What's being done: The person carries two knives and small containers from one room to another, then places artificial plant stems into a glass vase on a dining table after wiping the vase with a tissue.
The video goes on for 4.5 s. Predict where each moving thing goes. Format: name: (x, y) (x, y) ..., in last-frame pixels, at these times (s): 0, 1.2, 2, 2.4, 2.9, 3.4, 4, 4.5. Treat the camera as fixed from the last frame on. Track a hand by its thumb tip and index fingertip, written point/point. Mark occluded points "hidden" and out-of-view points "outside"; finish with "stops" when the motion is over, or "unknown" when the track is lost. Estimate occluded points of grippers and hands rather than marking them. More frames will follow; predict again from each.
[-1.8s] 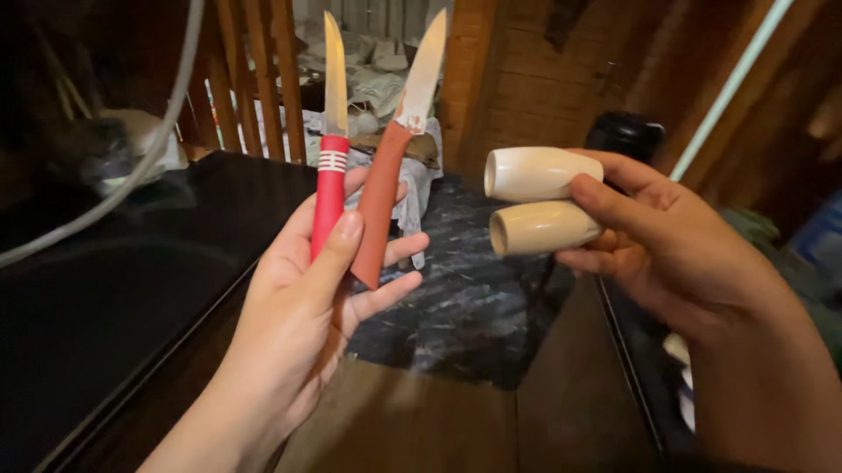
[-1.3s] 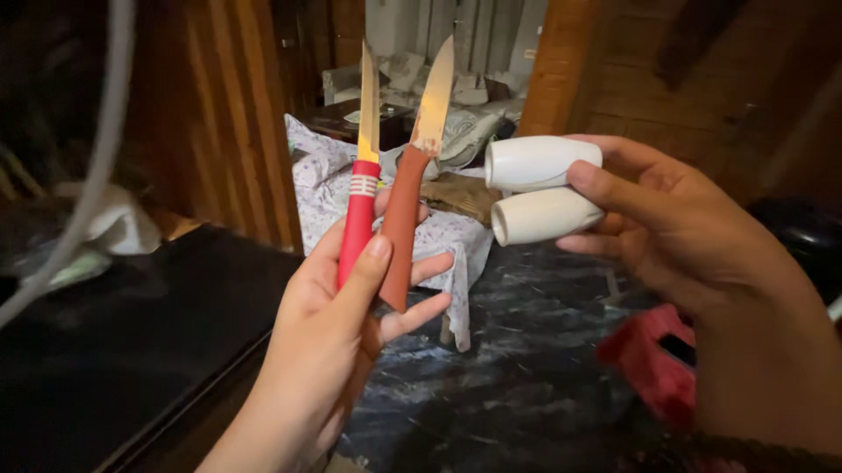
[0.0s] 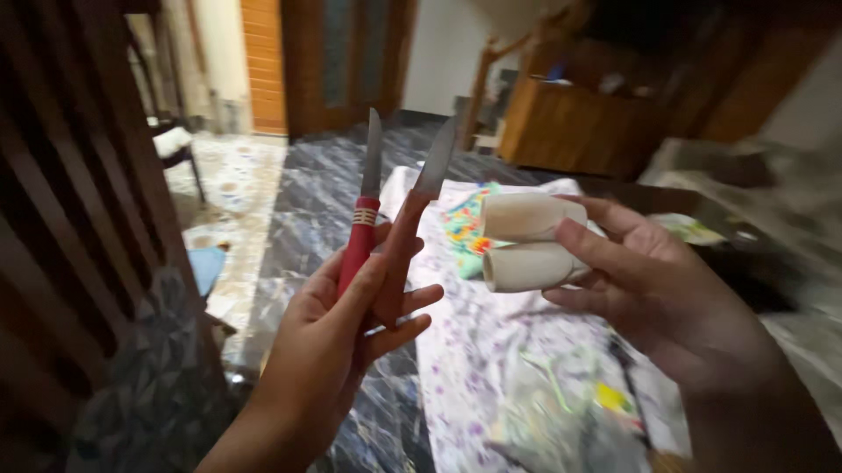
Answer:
red-handled knife with white stripes: (367, 210) (261, 23) outside outside outside outside outside outside
brown-handled paring knife: (417, 206) (273, 19) outside outside outside outside outside outside
white ceramic shaker: (531, 217) (318, 30) outside outside outside outside outside outside
grey-beige ceramic shaker: (534, 265) (322, 37) (241, 3) outside outside outside outside outside
left hand: (373, 257)/(395, 232) (272, 37)/(270, 35) (229, 10)/(227, 10) (231, 3)/(230, 5) outside outside outside outside
right hand: (576, 228)/(542, 215) (327, 27)/(323, 31) outside outside outside outside outside outside

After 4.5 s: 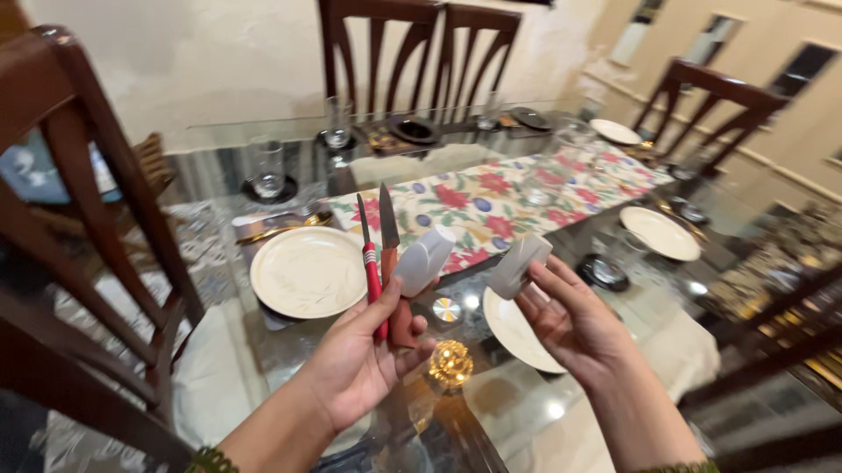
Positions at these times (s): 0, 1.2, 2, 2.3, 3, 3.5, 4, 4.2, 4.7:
red-handled knife with white stripes: (371, 260) (382, 234) (467, 256) (775, 281) outside outside outside outside outside
brown-handled paring knife: (391, 256) (395, 226) (497, 248) (829, 281) outside outside outside outside outside
white ceramic shaker: (422, 263) (420, 226) (626, 316) outside outside outside outside outside outside
grey-beige ceramic shaker: (520, 267) (432, 213) stops
left hand: (389, 280)/(407, 305) (404, 248)/(418, 255) (488, 328)/(496, 298) (776, 362)/(780, 341) outside outside outside outside outside
right hand: (543, 270)/(530, 252) (457, 234)/(429, 219) (651, 352)/(616, 285) outside outside outside outside outside outside

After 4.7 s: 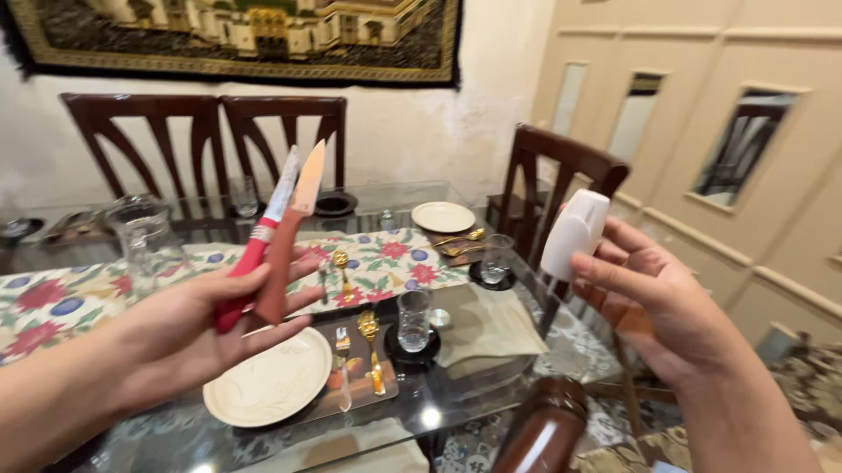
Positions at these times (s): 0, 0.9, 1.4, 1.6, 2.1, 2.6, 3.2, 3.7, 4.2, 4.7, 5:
red-handled knife with white stripes: (263, 233) (326, 258) (334, 248) (354, 257) (284, 269) (244, 246) (229, 255) (218, 264) (220, 256) (222, 246) outside
brown-handled paring knife: (291, 223) (353, 235) (367, 225) (390, 234) (429, 229) (386, 221) (359, 272) (358, 272) (369, 267) hidden hidden
white ceramic shaker: (575, 235) (381, 268) (377, 262) (377, 262) (377, 262) (377, 262) (377, 262) (377, 262) (377, 262) hidden hidden
left hand: (265, 256)/(299, 248) (350, 260)/(365, 259) (364, 251)/(371, 250) (386, 263)/(396, 265) (312, 269)/(321, 281) (259, 255)/(285, 260) (258, 267)/(272, 270) (254, 277)/(264, 277) (259, 270)/(269, 270) (234, 282)/(236, 287) outside
right hand: (581, 265)/(570, 219) (383, 279)/(379, 263) (394, 228)/(388, 230) (407, 261)/(390, 275) (431, 239)/(418, 250) (397, 234)/(389, 241) (372, 280)/(366, 286) (382, 276)/(369, 284) (381, 224)/(374, 231) (260, 252)/(235, 272) outside

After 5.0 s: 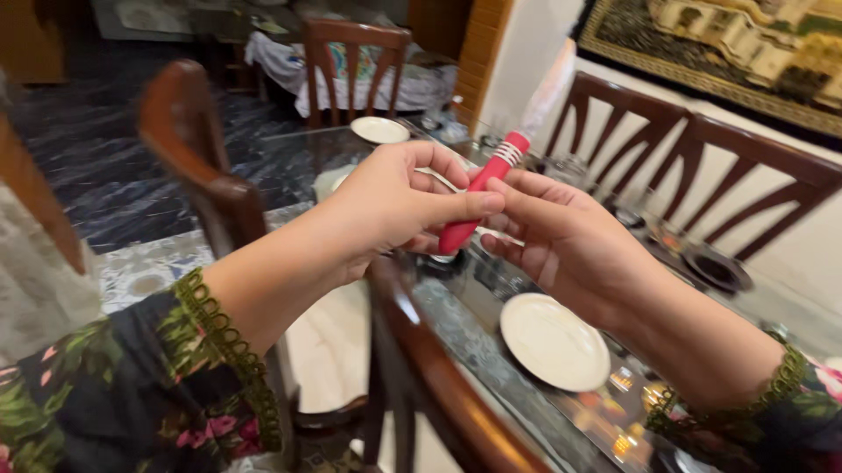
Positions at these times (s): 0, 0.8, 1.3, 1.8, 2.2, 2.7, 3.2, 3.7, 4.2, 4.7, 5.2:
red-handled knife with white stripes: (508, 154) (439, 173) (446, 179) (443, 179) hidden hidden hidden (449, 178) stops
left hand: (494, 197)/(470, 188) (209, 67)/(238, 78) (242, 88)/(264, 104) (239, 73)/(268, 95) (238, 62)/(275, 93) (169, 17)/(219, 38) outside outside outside outside outside
right hand: (505, 182)/(479, 180) (421, 183)/(419, 185) (437, 177)/(437, 182) (417, 184)/(418, 192) (430, 158)/(426, 170) (353, 77)/(317, 90) (257, 5)/(237, 26) outside/(233, 9) outside/(205, 7) (271, 18)/(278, 27) (293, 10)/(303, 4)

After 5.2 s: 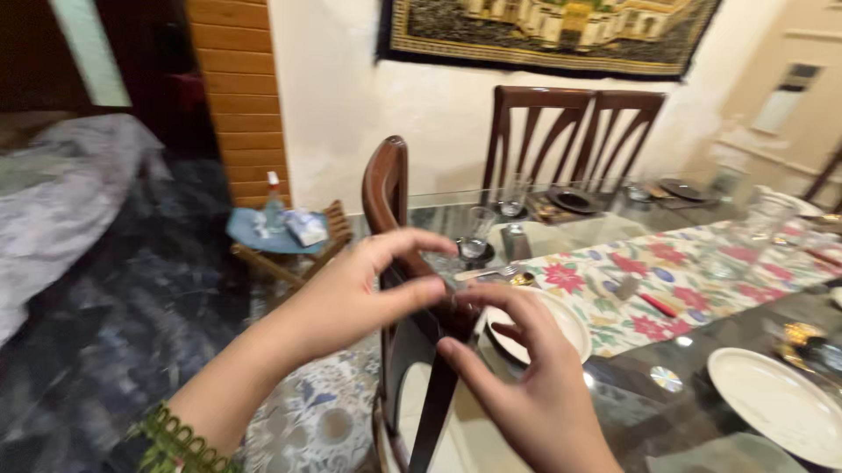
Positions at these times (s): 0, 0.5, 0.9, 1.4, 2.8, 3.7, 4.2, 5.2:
dark wooden dining chair: (414, 335) (414, 361) (394, 356) (412, 345) (354, 330) (354, 330) (354, 330) hidden
left hand: (431, 285)/(444, 255) (383, 293)/(417, 248) (396, 294)/(425, 249) (433, 324)/(465, 262) (387, 232)/(483, 296) outside/(47, 206) outside outside
right hand: (448, 350)/(465, 299) (427, 332)/(437, 273) (452, 346)/(454, 279) (516, 368)/(514, 305) outside (443, 354)/(307, 276) (34, 185)/outside (69, 54)/(30, 59)

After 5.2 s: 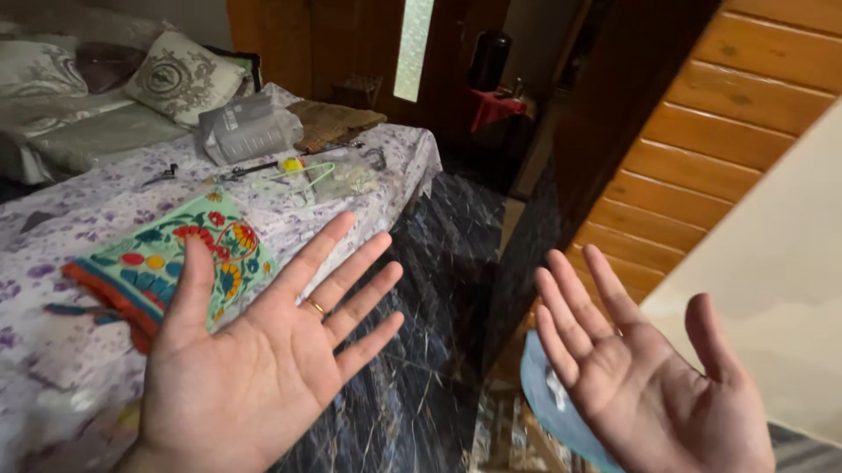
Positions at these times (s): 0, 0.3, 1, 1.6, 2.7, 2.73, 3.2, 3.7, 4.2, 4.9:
glass vase with blue pebbles: hidden hidden hidden (617, 81) (617, 81) (617, 81) (617, 81) (618, 83) (616, 81) (626, 65)
left hand: (186, 235)/(354, 222) (290, 125)/(384, 118) (405, 26)/(449, 25) (458, 14)/(489, 13) (566, 23)/(584, 23) (568, 24)/(587, 24) (603, 46)/(616, 56) (623, 80)/(619, 73) (622, 74)/(620, 72) (630, 50)/(634, 58)
right hand: (701, 284)/(580, 254) (576, 155)/(511, 142) (534, 55)/(505, 48) (548, 34)/(530, 30) (615, 34)/(610, 33) (617, 35)/(613, 34) (643, 48)/(640, 48) (657, 59)/(653, 58) (663, 70)/(660, 71) (671, 89)/(664, 100)

